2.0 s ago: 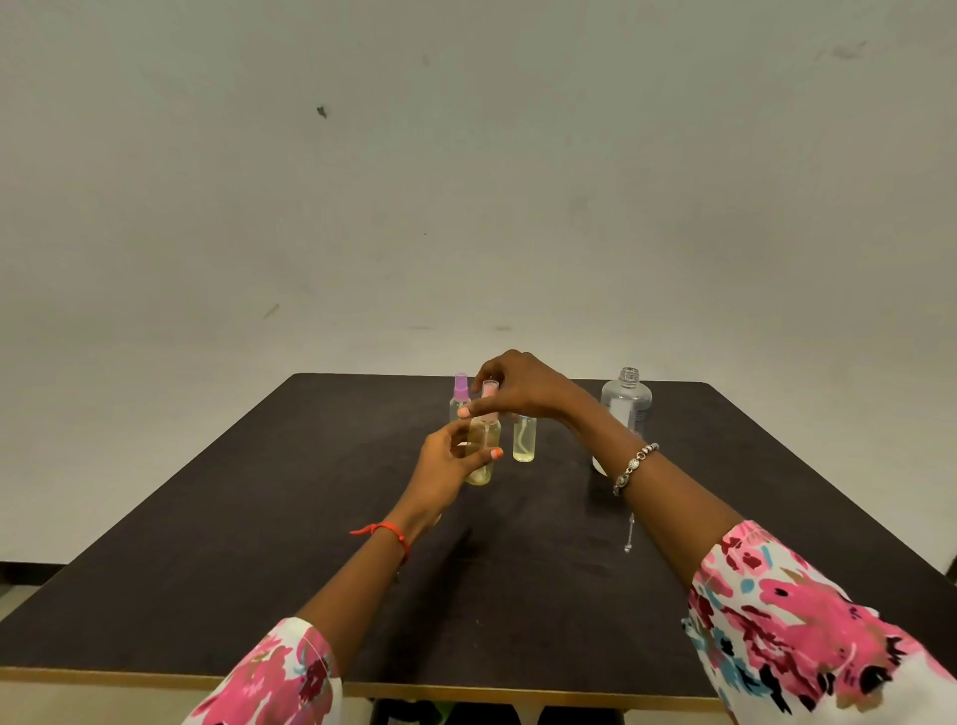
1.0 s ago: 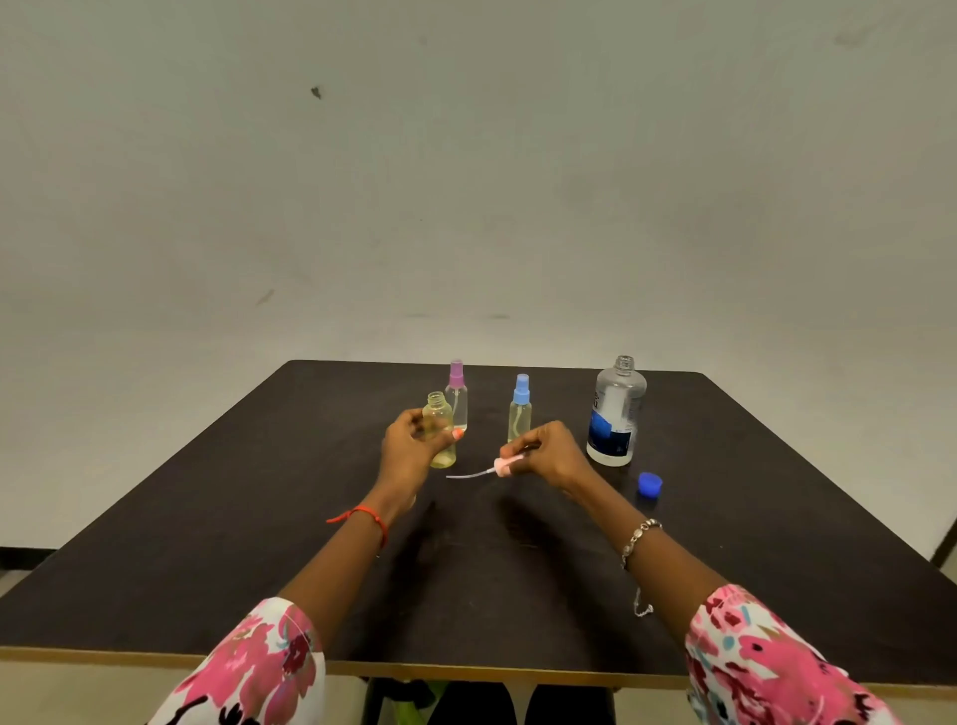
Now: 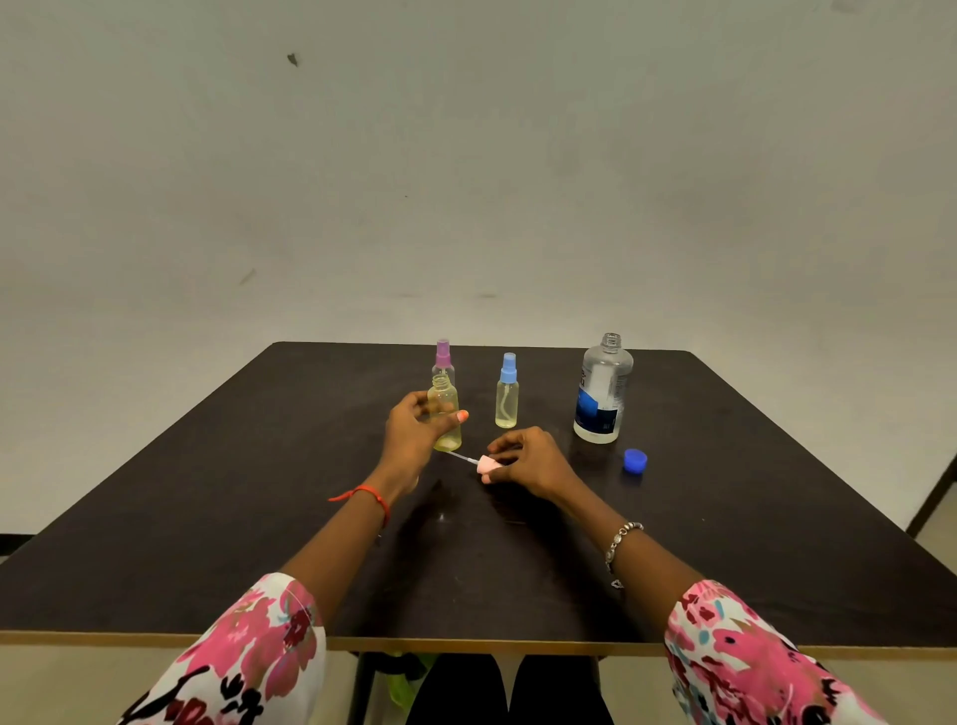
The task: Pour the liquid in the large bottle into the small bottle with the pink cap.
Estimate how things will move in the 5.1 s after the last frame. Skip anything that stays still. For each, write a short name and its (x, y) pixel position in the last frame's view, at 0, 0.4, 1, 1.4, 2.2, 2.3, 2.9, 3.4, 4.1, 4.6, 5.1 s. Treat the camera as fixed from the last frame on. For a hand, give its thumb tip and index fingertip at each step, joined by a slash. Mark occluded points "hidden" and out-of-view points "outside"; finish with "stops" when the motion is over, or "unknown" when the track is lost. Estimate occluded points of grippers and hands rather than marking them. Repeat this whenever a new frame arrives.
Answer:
small bottle of yellow liquid: (444, 414) (446, 412) (447, 416) (444, 415) (440, 422) (438, 422) (435, 421) (458, 389) (468, 383) stops
pink spray cap with tube: (489, 466) (487, 469) (486, 471) (488, 474) (470, 482) stops
large clear bottle with blue label: (603, 390) (603, 390) (603, 390) (603, 390) (603, 390) (603, 390) (605, 376) (556, 329) stops
left hand: (465, 415)/(442, 394) (466, 413)/(446, 392) (468, 416)/(446, 397) (464, 415)/(444, 396) (458, 419)/(439, 401) (456, 419)/(437, 402) (456, 418)/(437, 399) (474, 391)/(460, 368) (487, 386)/(476, 358) stops
right hand: (485, 482)/(491, 452) (482, 479)/(490, 449) (475, 480)/(495, 473) (466, 470)/(504, 474) (574, 374)/(649, 355) (574, 379)/(646, 362) (577, 371)/(621, 346) (523, 357)/(543, 294) (524, 349)/(521, 292) (524, 350)/(517, 299) (524, 348)/(516, 299)

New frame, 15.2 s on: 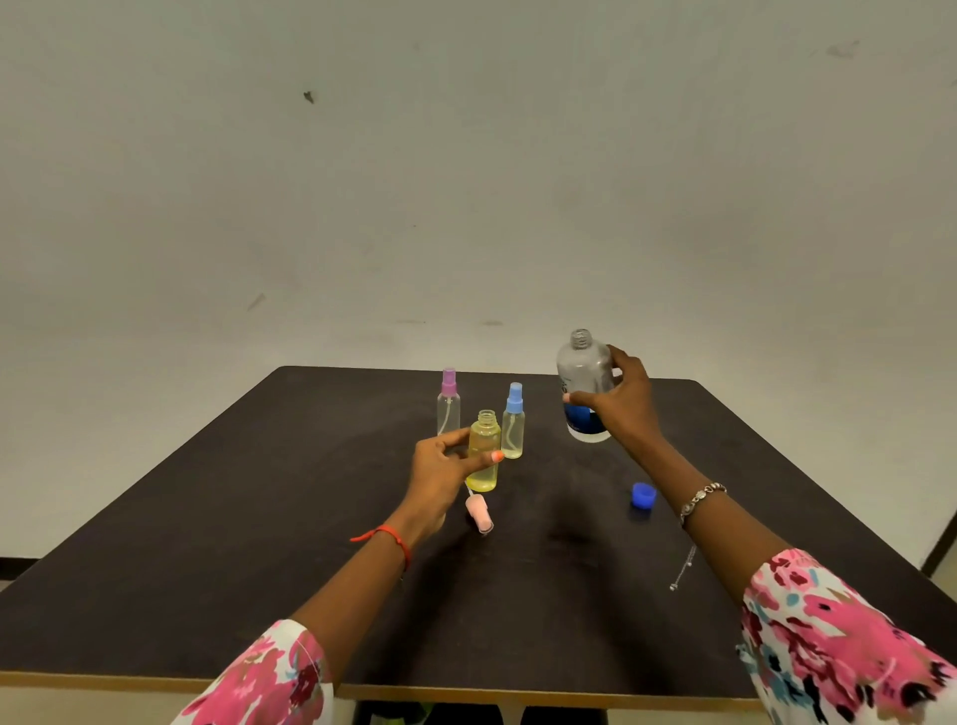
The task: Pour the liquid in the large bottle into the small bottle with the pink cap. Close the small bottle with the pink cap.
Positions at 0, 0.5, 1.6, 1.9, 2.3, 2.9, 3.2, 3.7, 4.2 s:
small bottle of yellow liquid: (483, 453) (482, 454) (454, 442) (460, 445) (478, 445) (481, 447) (485, 444) (476, 443) (472, 445)
pink spray cap with tube: (478, 514) (478, 514) (488, 495) (545, 358) (534, 309) (503, 317) (480, 386) (479, 391) (476, 393)
large clear bottle with blue label: (586, 387) (605, 422) stops
left hand: (498, 458)/(490, 432) (497, 457)/(489, 433) (472, 443)/(458, 419) (478, 445)/(464, 422) (493, 446)/(483, 422) (499, 448)/(489, 422) (502, 443)/(489, 420) (494, 441)/(483, 416) (491, 446)/(480, 420)
right hand: (564, 396)/(603, 351) (583, 425)/(619, 397) (494, 500)/(479, 488) (537, 359)/(538, 367) (520, 318)/(524, 317) (488, 336)/(492, 329) (471, 396)/(475, 385) (461, 403)/(480, 395) (480, 403)/(463, 378)

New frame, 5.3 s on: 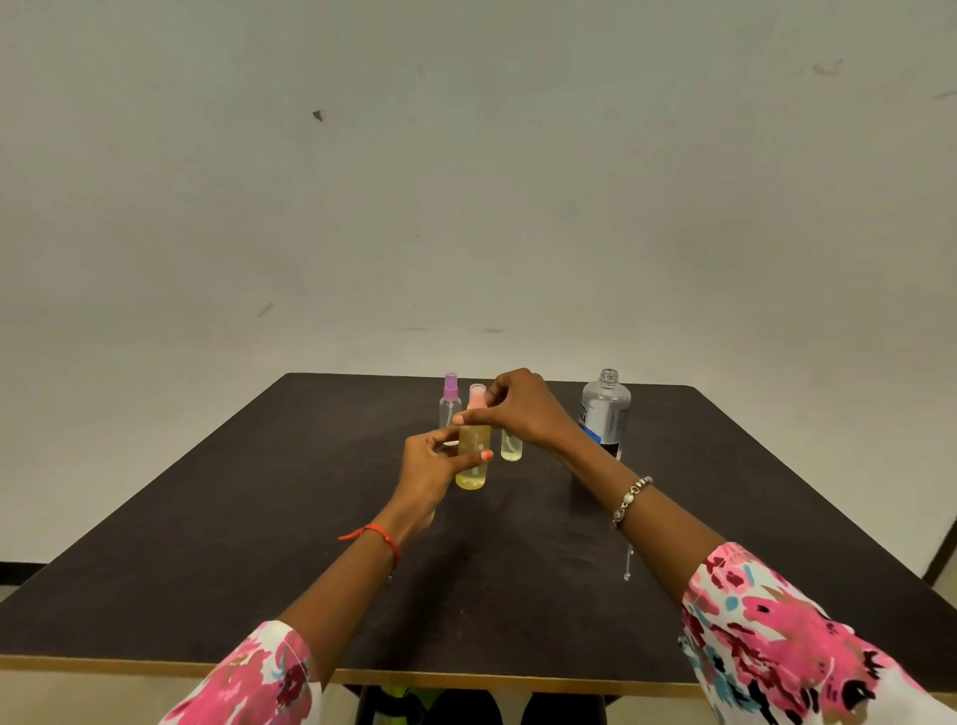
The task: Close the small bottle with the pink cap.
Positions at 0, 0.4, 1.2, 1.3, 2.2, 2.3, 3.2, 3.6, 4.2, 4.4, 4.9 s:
small bottle of yellow liquid: (473, 453) (473, 447) (470, 449) (470, 449) (467, 447) (466, 446) (460, 447) (450, 449) (402, 448) stops
pink spray cap with tube: (477, 399) (475, 393) (472, 395) (471, 396) (469, 394) (468, 395) (465, 393) (449, 392) (403, 403) (401, 403) (398, 410)
left hand: (488, 452)/(476, 424) (489, 447)/(479, 421) (487, 447)/(477, 421) (486, 447)/(476, 422) (483, 447)/(475, 421) (481, 445)/(473, 419) (474, 443)/(470, 423) (455, 449)/(462, 424) (411, 442)/(411, 419) (405, 440)/(409, 414) (402, 449)/(406, 422)
right hand: (454, 417)/(482, 417) (459, 411)/(481, 407) (465, 414)/(465, 400) (464, 415)/(463, 404) (460, 415)/(461, 404) (465, 416)/(460, 402) (438, 407)/(460, 409) (445, 417)/(435, 398) (385, 423)/(400, 403) (392, 431)/(397, 414) (389, 437)/(396, 420)

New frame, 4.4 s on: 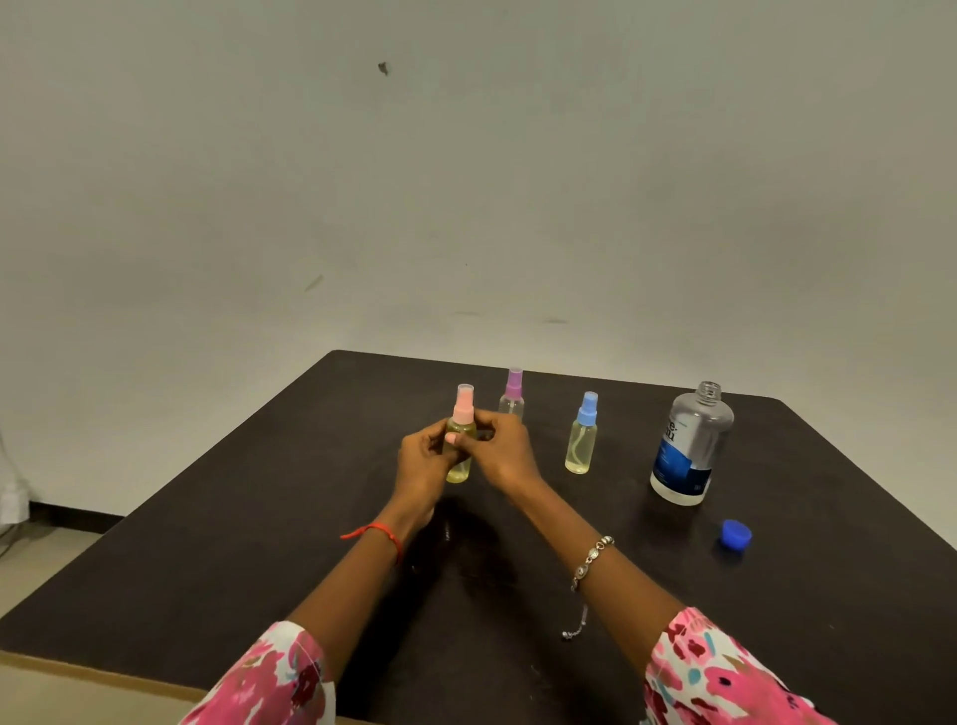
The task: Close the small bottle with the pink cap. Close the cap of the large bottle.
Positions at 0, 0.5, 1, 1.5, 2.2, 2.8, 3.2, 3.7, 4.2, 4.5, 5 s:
dark blue screw cap: (734, 534) (734, 534) (734, 534) (734, 534) (734, 534) (734, 534) (729, 463) (722, 372) (710, 378) stops
left hand: (464, 445)/(470, 416) (458, 452)/(464, 422) (503, 446)/(423, 387) (584, 484)/(552, 431) (571, 495)/(576, 452) (585, 487)/(582, 481) (680, 499)/(656, 470) (739, 429)/(683, 388) (722, 426)/(688, 392) stops
right hand: (451, 434)/(456, 414) (446, 439)/(453, 419) (570, 455)/(571, 452) (656, 503)/(648, 483) (582, 474)/(584, 441) (686, 498)/(696, 477) (740, 521)/(740, 507) (712, 378)/(720, 367) (698, 386)/(710, 378) (680, 383)/(709, 382) (681, 383)/(713, 388)

